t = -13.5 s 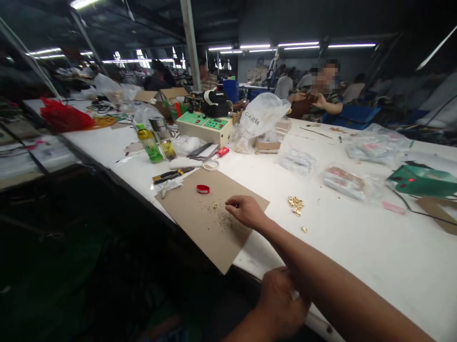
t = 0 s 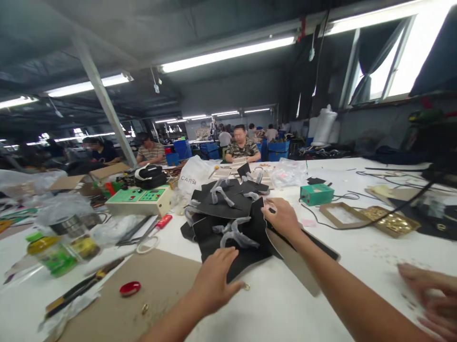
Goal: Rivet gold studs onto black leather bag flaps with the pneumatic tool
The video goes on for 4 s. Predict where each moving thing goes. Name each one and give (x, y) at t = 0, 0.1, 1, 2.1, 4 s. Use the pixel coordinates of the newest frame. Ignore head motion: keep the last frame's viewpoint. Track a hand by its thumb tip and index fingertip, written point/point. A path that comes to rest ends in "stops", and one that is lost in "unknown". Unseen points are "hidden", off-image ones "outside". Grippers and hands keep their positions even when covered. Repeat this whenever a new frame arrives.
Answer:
bunch of black leather flaps: (232, 219) (230, 219) (240, 219) (224, 204) (230, 223)
black leather flap with beige backing: hidden hidden hidden (231, 219) outside
left hand: (240, 278)/(239, 249) (241, 302)/(239, 263) (238, 250)/(237, 247) (227, 236)/(234, 229) outside
right hand: (262, 208)/(264, 199) (273, 217)/(277, 207) (287, 225)/(286, 223) (251, 224)/(242, 218) unknown

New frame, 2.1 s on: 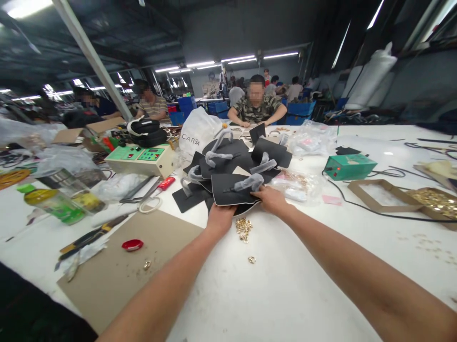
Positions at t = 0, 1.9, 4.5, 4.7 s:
bunch of black leather flaps: (228, 171) (234, 200) stops
black leather flap with beige backing: (236, 188) hidden outside outside
left hand: (231, 207)/(238, 200) outside outside outside

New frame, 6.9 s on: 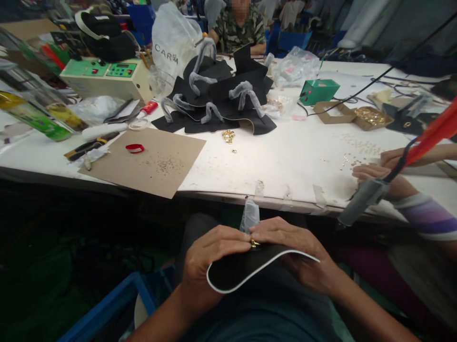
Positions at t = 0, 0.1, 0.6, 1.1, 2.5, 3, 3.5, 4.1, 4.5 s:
black leather flap with beige backing: (257, 261) (256, 250) (248, 217) (246, 223) (250, 189) (248, 188) (245, 202) (247, 215) (248, 218)
left hand: (249, 259)/(255, 251) (249, 250)/(256, 243) (246, 190)/(247, 188) (242, 177)/(237, 165) (242, 184)/(242, 175) (241, 184)/(243, 175) (244, 184)/(244, 176) (246, 182)/(245, 175) (248, 186)/(246, 177)
right hand: (272, 257)/(253, 240) (269, 247)/(253, 235) (251, 189)/(253, 196) (249, 180)/(253, 183) (322, 130)/(329, 130) unknown

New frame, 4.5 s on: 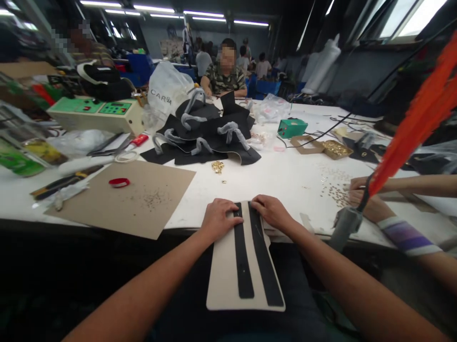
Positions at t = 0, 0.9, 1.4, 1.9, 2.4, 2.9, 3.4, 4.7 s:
grey pneumatic tool with orange strap: (346, 228) (346, 228) (346, 228) (346, 228) (350, 229) (277, 181) (255, 179) (266, 169)
right hand: (254, 201)/(253, 205) (240, 213)/(242, 215) (240, 211)/(240, 214) (278, 219)/(278, 216) (327, 229)/(341, 237) (255, 188)/(264, 191) (236, 187)/(242, 192) (244, 182)/(245, 182)

